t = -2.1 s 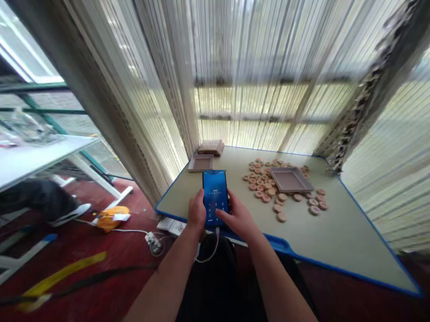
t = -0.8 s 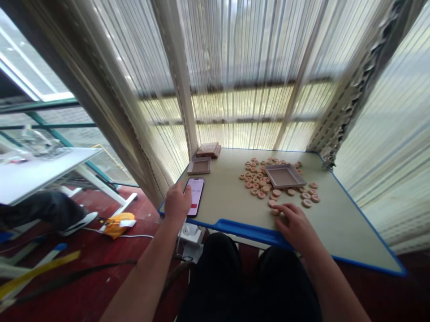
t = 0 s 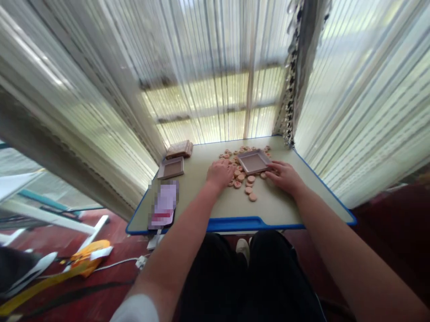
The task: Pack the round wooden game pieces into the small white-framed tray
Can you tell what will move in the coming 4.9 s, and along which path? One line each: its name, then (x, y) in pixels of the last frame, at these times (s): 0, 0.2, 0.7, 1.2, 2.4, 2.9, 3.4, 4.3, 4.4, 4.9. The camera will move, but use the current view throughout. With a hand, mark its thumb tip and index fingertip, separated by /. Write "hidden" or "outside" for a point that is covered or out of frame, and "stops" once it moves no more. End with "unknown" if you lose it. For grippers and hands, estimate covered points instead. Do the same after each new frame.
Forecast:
small white-framed tray: (254, 162) (246, 164) (246, 159) (261, 152) (243, 208) (247, 207) stops
left hand: (235, 166)/(230, 163) (235, 169)/(229, 162) (236, 172)/(224, 157) (256, 191)/(252, 171) (232, 173)/(227, 169) (237, 189)/(243, 172) (233, 172)/(234, 172) (238, 181)/(235, 177) (239, 179)/(236, 177) (236, 168)/(236, 169)
right hand: (266, 174)/(265, 165) (260, 175)/(257, 168) (264, 168)/(259, 165) (278, 162)/(274, 159) (268, 201)/(258, 197) (255, 173)/(253, 170) (252, 182)/(250, 179) (249, 182)/(247, 180) stops

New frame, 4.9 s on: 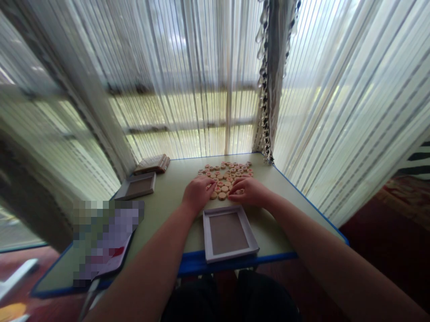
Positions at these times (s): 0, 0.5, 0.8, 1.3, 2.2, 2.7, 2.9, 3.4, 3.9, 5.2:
left hand: (216, 184)/(216, 184) (214, 172)/(211, 176) (221, 183)/(216, 187) (224, 189)/(219, 192) (224, 196)/(222, 194) (223, 190)/(216, 195) (216, 183)/(212, 189) (216, 198)/(216, 192) (216, 193)/(212, 198) (210, 181)/(212, 182)
right hand: (229, 198)/(229, 197) (229, 197)/(230, 196) (228, 197)/(225, 191) (232, 188)/(231, 188) (234, 182)/(235, 184) (240, 193)/(237, 190) (239, 196)/(237, 194) (240, 192)/(239, 189) (241, 182)/(238, 178) (235, 184)/(235, 184)

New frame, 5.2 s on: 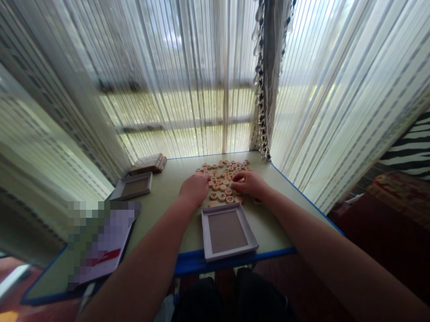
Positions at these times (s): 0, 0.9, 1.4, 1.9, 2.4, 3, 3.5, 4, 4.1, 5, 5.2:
left hand: (209, 180)/(211, 181) (217, 182)/(218, 179) (204, 182)/(203, 180) (214, 185)/(214, 183) (188, 181)/(193, 177) (186, 187)/(194, 180) (207, 181)/(210, 174) (208, 176)/(208, 183) (208, 175)/(208, 182) (204, 181)/(210, 177) (204, 180)/(209, 177)
right hand: (233, 183)/(234, 182) (244, 180)/(243, 181) (238, 182)/(240, 183) (235, 184)/(240, 186) (236, 185)/(236, 184) (239, 179)/(237, 180) (250, 172)/(246, 172) (246, 176)/(243, 175) (247, 173)/(243, 172) (247, 175)/(245, 166) (246, 176)/(244, 177)

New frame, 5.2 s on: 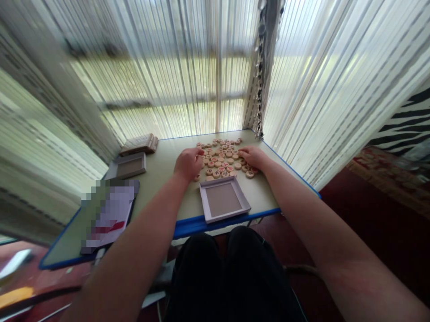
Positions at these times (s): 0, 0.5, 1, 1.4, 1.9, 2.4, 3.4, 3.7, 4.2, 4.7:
round wooden game piece: hidden hidden hidden hidden (237, 150) (228, 158) (230, 174) (229, 187) (227, 181) (228, 180)
left hand: (200, 156)/(205, 153) (203, 155)/(208, 154) (205, 158)/(210, 158) (205, 158)/(209, 158) (209, 158)/(213, 157) (227, 160)/(229, 161) (229, 178)/(227, 177) (228, 180)/(227, 180) (228, 184)/(231, 182) (230, 182)/(232, 180)
right hand: (240, 152)/(238, 153) (238, 152)/(237, 151) (241, 154)/(241, 156) (237, 155)/(241, 153) (237, 153)/(236, 150) (230, 163)/(230, 160) (234, 174)/(234, 175) stops

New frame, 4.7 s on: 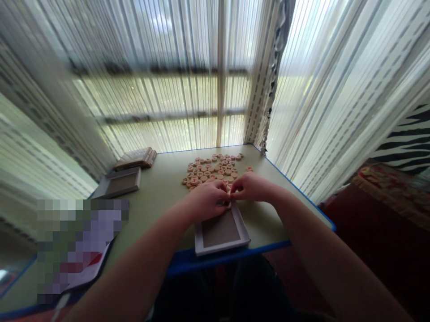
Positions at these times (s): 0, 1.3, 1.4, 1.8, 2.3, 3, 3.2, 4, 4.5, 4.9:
small white-framed tray: (220, 228) (220, 228) (220, 228) (220, 228) (220, 228) (220, 228) (220, 228) (217, 215) stops
round wooden game piece: hidden hidden hidden hidden hidden hidden (250, 163) (248, 171) (222, 191) (221, 202)
left hand: (228, 208)/(232, 205) (230, 209)/(232, 207) (232, 208)/(232, 205) (199, 169)/(197, 166) (193, 168)/(190, 165) (193, 163)/(194, 164) (209, 174)/(208, 173) (207, 194)/(207, 196) stops
right hand: (231, 198)/(232, 198) (236, 199)/(234, 200) (235, 195)/(233, 197) (244, 168)/(245, 161) (245, 168)/(246, 165) unknown

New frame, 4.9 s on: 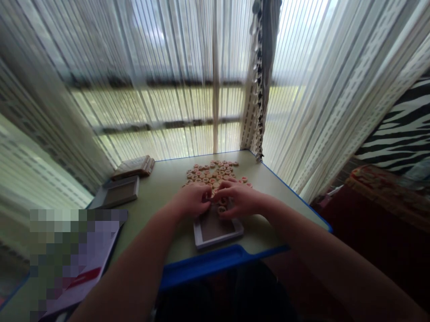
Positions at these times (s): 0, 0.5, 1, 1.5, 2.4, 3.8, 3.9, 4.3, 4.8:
left hand: (209, 202)/(209, 202) (207, 200)/(211, 202) (209, 201)/(212, 202) (209, 201)/(212, 202) (182, 174)/(189, 172) (187, 179)/(185, 181) stops
right hand: (224, 216)/(216, 206) (225, 219)/(218, 215) (227, 216)/(221, 214) (228, 213)/(223, 211) (227, 180)/(224, 174) (242, 166)/(241, 166) (248, 164)/(246, 166) (255, 164)/(250, 168) (251, 167)/(249, 170)

